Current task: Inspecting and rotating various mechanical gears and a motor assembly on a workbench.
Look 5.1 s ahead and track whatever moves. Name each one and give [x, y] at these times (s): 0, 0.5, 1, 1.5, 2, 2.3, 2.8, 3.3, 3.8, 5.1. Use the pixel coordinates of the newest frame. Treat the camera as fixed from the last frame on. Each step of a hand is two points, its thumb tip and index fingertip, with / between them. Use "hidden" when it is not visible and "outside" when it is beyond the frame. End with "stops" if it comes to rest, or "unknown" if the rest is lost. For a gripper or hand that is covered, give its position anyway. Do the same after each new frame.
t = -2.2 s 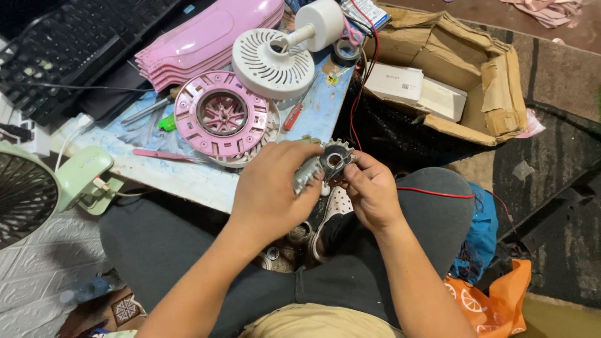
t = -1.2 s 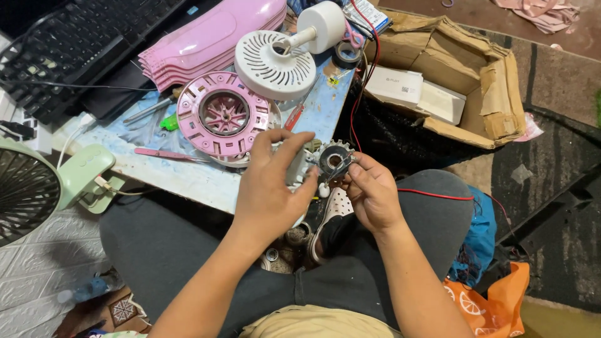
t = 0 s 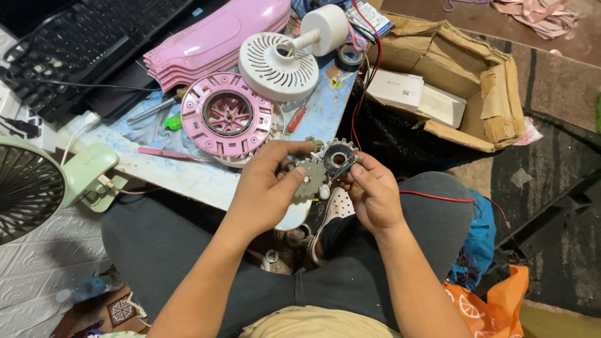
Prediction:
flat grey toothed metal plate: [306, 177] [309, 172] [319, 171] [328, 167] [336, 158] [345, 154] [354, 144] [356, 143] [356, 144] [347, 153]
toothed motor stator with black hub: [339, 160] [335, 161] [338, 159] [342, 157] [348, 155] [356, 153] hidden hidden hidden hidden
left hand: [299, 169]/[312, 145] [299, 158]/[315, 143] [308, 157]/[325, 147] [317, 166]/[328, 155] [325, 165]/[341, 149] [327, 160]/[355, 144] [311, 156]/[317, 141] [338, 182]/[334, 153] [354, 174]/[341, 161] [345, 176]/[345, 129]
right hand: [355, 168]/[346, 156] [351, 168]/[341, 156] [346, 172]/[341, 154] [340, 176]/[342, 152] [347, 170]/[347, 145] [353, 169]/[356, 145] [365, 160]/[365, 145] [364, 157]/[369, 143] [363, 161]/[369, 147] [365, 159]/[359, 137]

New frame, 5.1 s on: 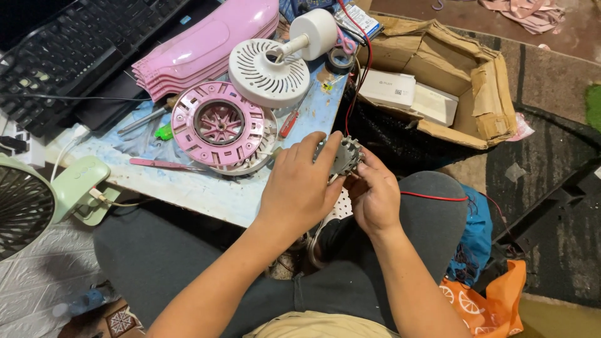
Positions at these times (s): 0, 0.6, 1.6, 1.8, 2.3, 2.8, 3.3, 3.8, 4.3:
left hand: [339, 180]/[337, 133] [341, 179]/[337, 133] [343, 178]/[328, 132] [345, 178]/[327, 133] [338, 177]/[328, 128] [332, 178]/[323, 127] [333, 182]/[330, 125] [336, 183]/[338, 125] [328, 181]/[327, 122]
right hand: [358, 162]/[351, 140] [359, 162]/[352, 140] [360, 164]/[356, 148] [366, 164]/[362, 147] [366, 164]/[359, 147] [355, 172]/[359, 148] [360, 173]/[360, 154] [360, 172]/[362, 150] [357, 173]/[364, 150]

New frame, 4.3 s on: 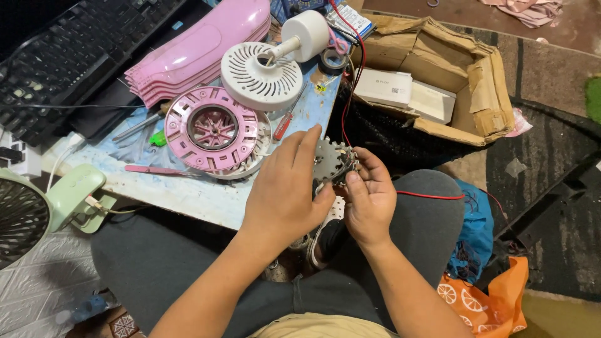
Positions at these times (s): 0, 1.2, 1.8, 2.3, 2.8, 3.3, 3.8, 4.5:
left hand: [321, 182]/[318, 124] [324, 190]/[322, 171] [327, 176]/[327, 163] [333, 187]/[331, 160] [323, 188]/[331, 144] [320, 190]/[331, 161] [320, 190]/[345, 164] [322, 191]/[340, 162]
right hand: [351, 174]/[358, 151] [354, 171]/[364, 162] [353, 172]/[354, 162] [351, 170]/[353, 158] [352, 171]/[352, 159] [353, 171]/[355, 161] [352, 171]/[354, 161] [355, 167]/[368, 163]

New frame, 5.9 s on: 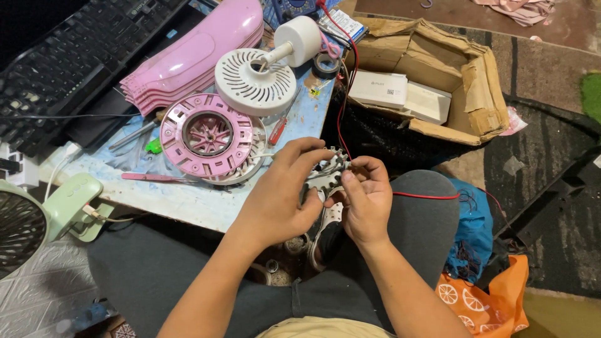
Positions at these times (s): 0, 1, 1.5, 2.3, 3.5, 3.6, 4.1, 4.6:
flat grey toothed metal plate: [326, 176] [333, 166] [337, 165] [337, 170] [329, 173] [330, 172] [330, 172] [324, 169]
left hand: [310, 190]/[333, 153] [330, 165]/[329, 165] [333, 164]/[331, 158] [333, 158]/[327, 153] [329, 191]/[329, 151] [330, 191]/[330, 150] [330, 192]/[330, 153] [330, 182]/[326, 168]

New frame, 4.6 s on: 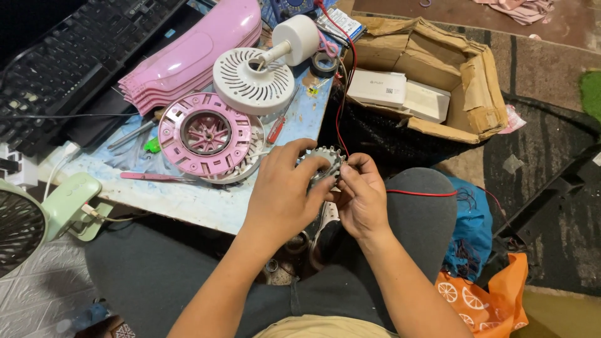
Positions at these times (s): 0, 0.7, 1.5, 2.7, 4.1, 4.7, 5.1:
left hand: [328, 180]/[323, 166] [332, 163]/[324, 152] [328, 167]/[329, 160] [322, 187]/[323, 154] [323, 190]/[316, 160] [323, 164]/[316, 165] [319, 157]/[315, 152]
right hand: [344, 168]/[349, 163] [341, 166]/[345, 165] [336, 173]/[341, 169] [335, 173]/[340, 167] [333, 175]/[333, 161] stops

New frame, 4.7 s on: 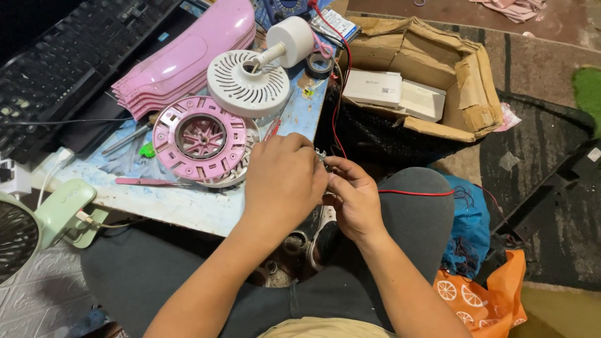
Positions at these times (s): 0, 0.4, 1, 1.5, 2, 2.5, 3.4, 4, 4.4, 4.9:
flat grey toothed metal plate: [323, 165] [321, 175] [318, 174] [317, 176] [318, 175] [316, 175] [311, 172] stops
left hand: [318, 166]/[312, 167] [315, 159]/[310, 154] [312, 160]/[316, 148] [314, 191]/[325, 143] [312, 190]/[326, 137] [308, 190]/[328, 137] [305, 194]/[308, 143] [306, 190]/[313, 138] [305, 189]/[316, 141] [308, 195]/[313, 147]
right hand: [327, 176]/[326, 159] [326, 175]/[327, 159] [328, 176]/[329, 167] [325, 177]/[327, 166] [327, 176]/[335, 158] [329, 174]/[331, 158] [327, 174]/[328, 161] [327, 176]/[331, 158] [317, 182]/[326, 154] [327, 179]/[324, 153]

